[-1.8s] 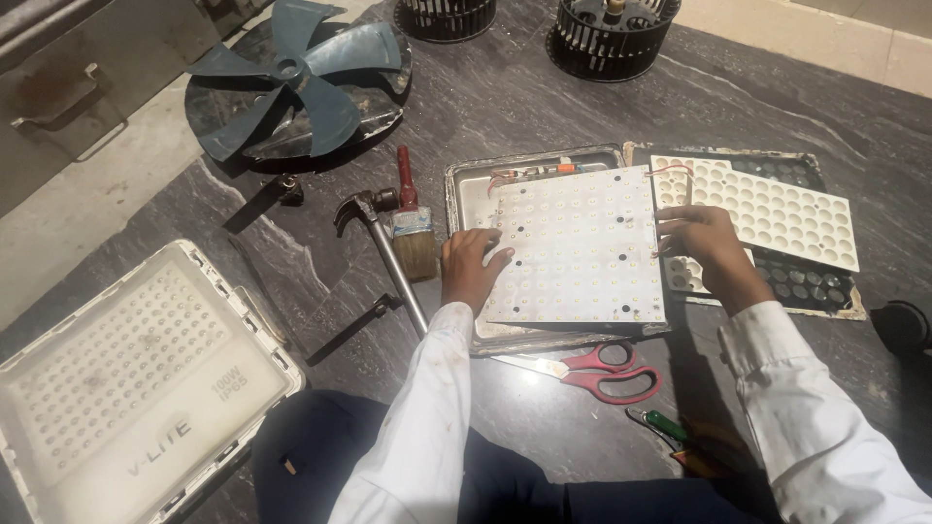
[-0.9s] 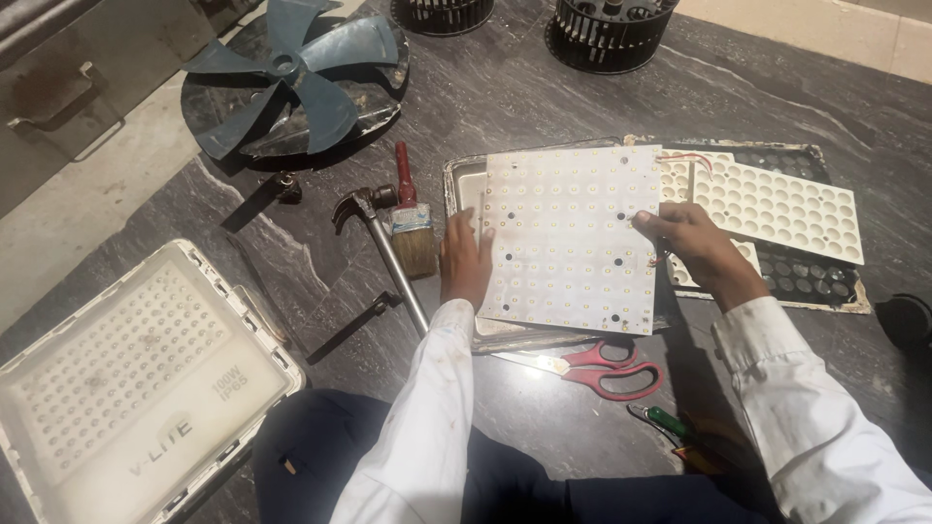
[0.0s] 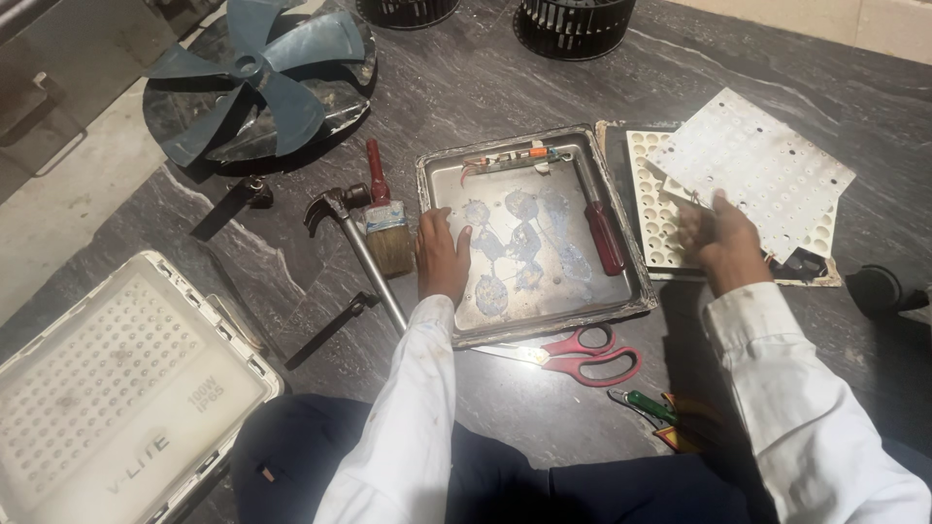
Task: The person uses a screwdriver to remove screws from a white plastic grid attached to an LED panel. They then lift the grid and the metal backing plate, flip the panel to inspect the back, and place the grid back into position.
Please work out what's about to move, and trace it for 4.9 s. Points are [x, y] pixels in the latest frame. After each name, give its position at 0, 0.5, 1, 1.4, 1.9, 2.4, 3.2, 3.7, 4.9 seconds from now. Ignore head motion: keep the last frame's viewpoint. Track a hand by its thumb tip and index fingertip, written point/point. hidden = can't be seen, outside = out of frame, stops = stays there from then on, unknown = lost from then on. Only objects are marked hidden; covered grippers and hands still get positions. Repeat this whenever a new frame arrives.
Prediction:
white plastic reflector grid: [673, 201] [673, 201] [674, 200] [678, 198] [628, 187] [600, 229] [588, 243] [562, 225] [513, 236]
left hand: [468, 232]/[449, 211] [466, 232]/[441, 209] [452, 232]/[427, 204] [451, 232]/[426, 209] [457, 231]/[432, 207] [464, 231]/[443, 211] [468, 234]/[448, 219] [467, 233]/[447, 218] [466, 228]/[467, 235]
right hand: [720, 178]/[684, 198] [586, 240]/[615, 219] [628, 207]/[646, 211] [635, 227]/[671, 220] [608, 216]/[631, 204] [551, 263]/[572, 258] [615, 239]/[637, 240] [607, 221]/[612, 215] [551, 224]/[556, 213]

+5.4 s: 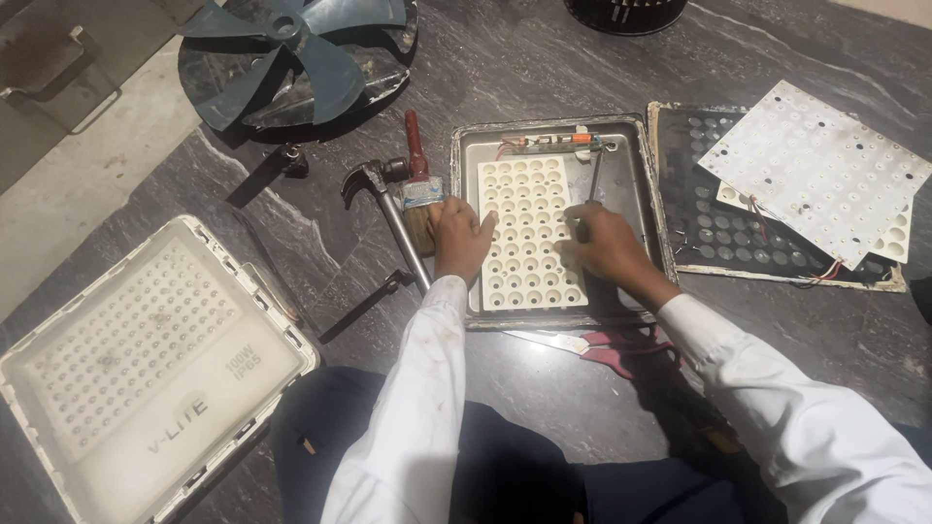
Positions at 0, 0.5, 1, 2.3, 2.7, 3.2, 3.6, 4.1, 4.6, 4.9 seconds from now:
white plastic reflector grid: [530, 234] [521, 234] [516, 234] [513, 227] [514, 227] [516, 227] [519, 226] stops
left hand: [498, 217]/[477, 235] [486, 217]/[473, 229] [480, 214]/[460, 218] [503, 223]/[476, 215] [516, 236]/[483, 220] [526, 251]/[500, 206] [533, 245]/[498, 206] [533, 257]/[508, 211] [528, 251]/[507, 209] [529, 245]/[506, 205]
right hand: [557, 248]/[567, 216] [558, 267]/[557, 239] [554, 269]/[549, 232] [677, 215]/[677, 214] [670, 222]/[671, 216] [666, 183]/[667, 170] [579, 245]/[577, 226] [567, 258]/[566, 249] [567, 252]/[564, 246] [573, 241]/[580, 238]

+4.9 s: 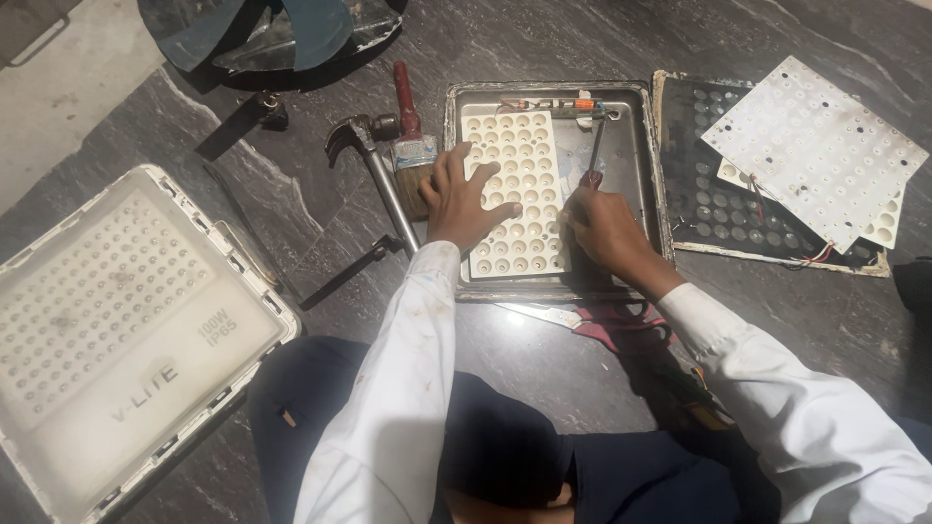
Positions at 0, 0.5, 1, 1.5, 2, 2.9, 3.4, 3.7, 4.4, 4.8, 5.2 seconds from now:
red-handled screwdriver: [590, 180] [590, 180] [590, 180] [590, 180] [590, 180] [590, 180] [590, 180] [589, 187] [619, 161] [614, 160] [609, 200]
left hand: [518, 216]/[495, 174] [511, 218]/[492, 179] [512, 218]/[494, 180] [511, 215]/[488, 182] [507, 240]/[489, 176] [500, 242]/[487, 177] [500, 245]/[491, 177] [498, 244]/[489, 179] [501, 240]/[485, 173] [496, 237]/[479, 170] [496, 234]/[481, 168]
right hand: [563, 213]/[570, 211] [552, 218]/[560, 215] [552, 220]/[560, 222] [547, 227]/[551, 224] [538, 235]/[538, 230] [544, 256]/[545, 257] [577, 208]/[589, 193] [568, 211]/[602, 184] [613, 161]/[623, 169] [611, 147]/[622, 126] [590, 162]/[603, 161]

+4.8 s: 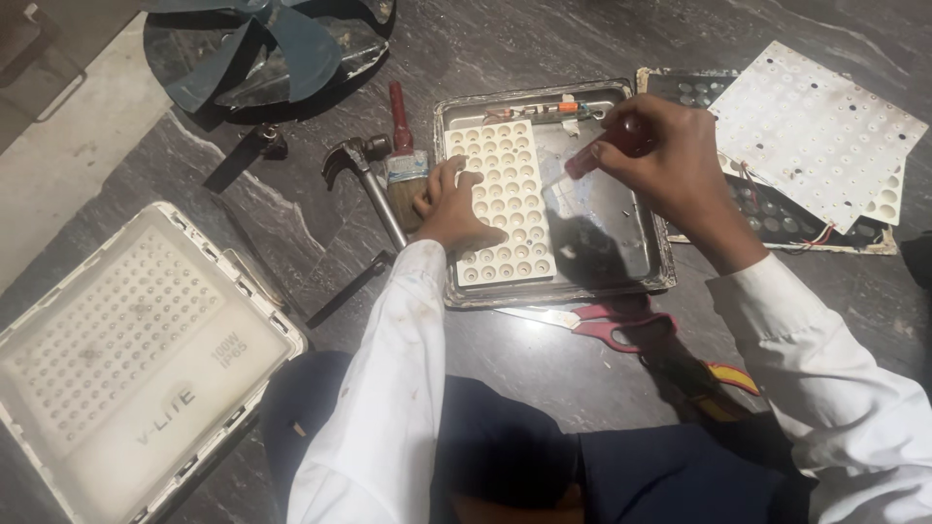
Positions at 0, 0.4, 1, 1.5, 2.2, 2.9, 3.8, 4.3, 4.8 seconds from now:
red-handled screwdriver: [587, 160] [572, 192] [563, 194] [564, 195] [558, 193] [555, 195] [561, 195] [550, 190] [545, 186]
left hand: [501, 245]/[480, 181] [501, 242]/[482, 178] [503, 242]/[482, 176] [500, 243]/[482, 177] [497, 246]/[481, 179] [496, 246]/[482, 180] [516, 241]/[508, 219] [523, 276]/[508, 255] [525, 271]/[501, 229]
right hand: [603, 146]/[612, 126] [582, 163]/[596, 161] [577, 170]/[589, 159] [570, 177]/[582, 163] [547, 194]/[567, 175] [539, 208]/[557, 179] [565, 186]/[578, 161] [561, 183]/[557, 149] [550, 175]/[561, 152]

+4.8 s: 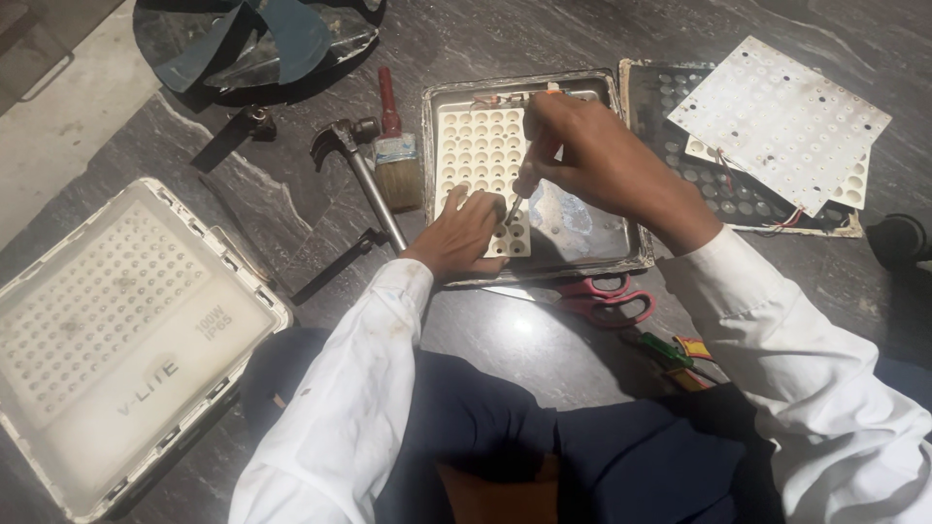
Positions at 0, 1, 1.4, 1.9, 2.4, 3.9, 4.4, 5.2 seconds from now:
left hand: [512, 262]/[488, 220] [508, 237]/[489, 218] [500, 203]/[487, 166] [509, 207]/[489, 175] [500, 205]/[483, 181] [502, 199]/[484, 169] stops
right hand: [535, 162]/[546, 139] [551, 178]/[535, 163] [529, 182]/[536, 147] [551, 174]/[548, 148] [542, 175]/[547, 152] [528, 187]/[524, 145] [532, 181]/[532, 145] [536, 175]/[535, 144]

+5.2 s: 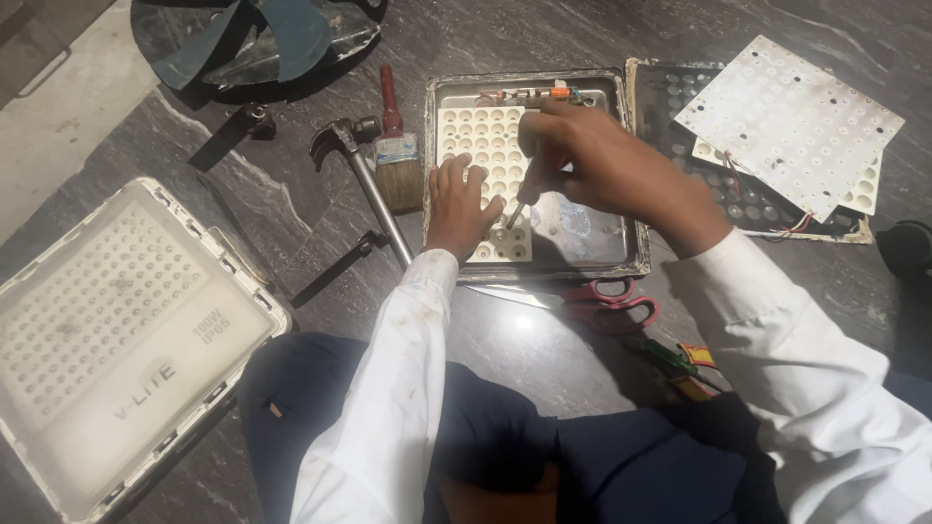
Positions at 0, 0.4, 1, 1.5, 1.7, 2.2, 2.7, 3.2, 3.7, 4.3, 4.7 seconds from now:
red-handled screwdriver: [534, 182] [538, 182] [542, 185] [539, 187] [543, 188] [545, 183] [541, 189] [548, 183] [555, 183] [559, 183] [550, 179]
left hand: [502, 198]/[484, 171] [501, 199]/[483, 173] [504, 204]/[486, 176] [505, 208]/[486, 181] [504, 210]/[484, 183] [508, 211]/[487, 185] [504, 209]/[485, 183] [509, 206]/[493, 183] [511, 212]/[496, 187] [512, 214]/[497, 190] [496, 205]/[486, 185]
right hand: [540, 176]/[539, 145] [543, 168]/[550, 150] [553, 172]/[563, 160] [540, 181]/[539, 154] [533, 202]/[534, 176] [553, 180]/[544, 134] [543, 187]/[544, 152] [535, 166]/[561, 154] [546, 159]/[569, 145] [572, 172]/[581, 144] [560, 171]/[573, 139]

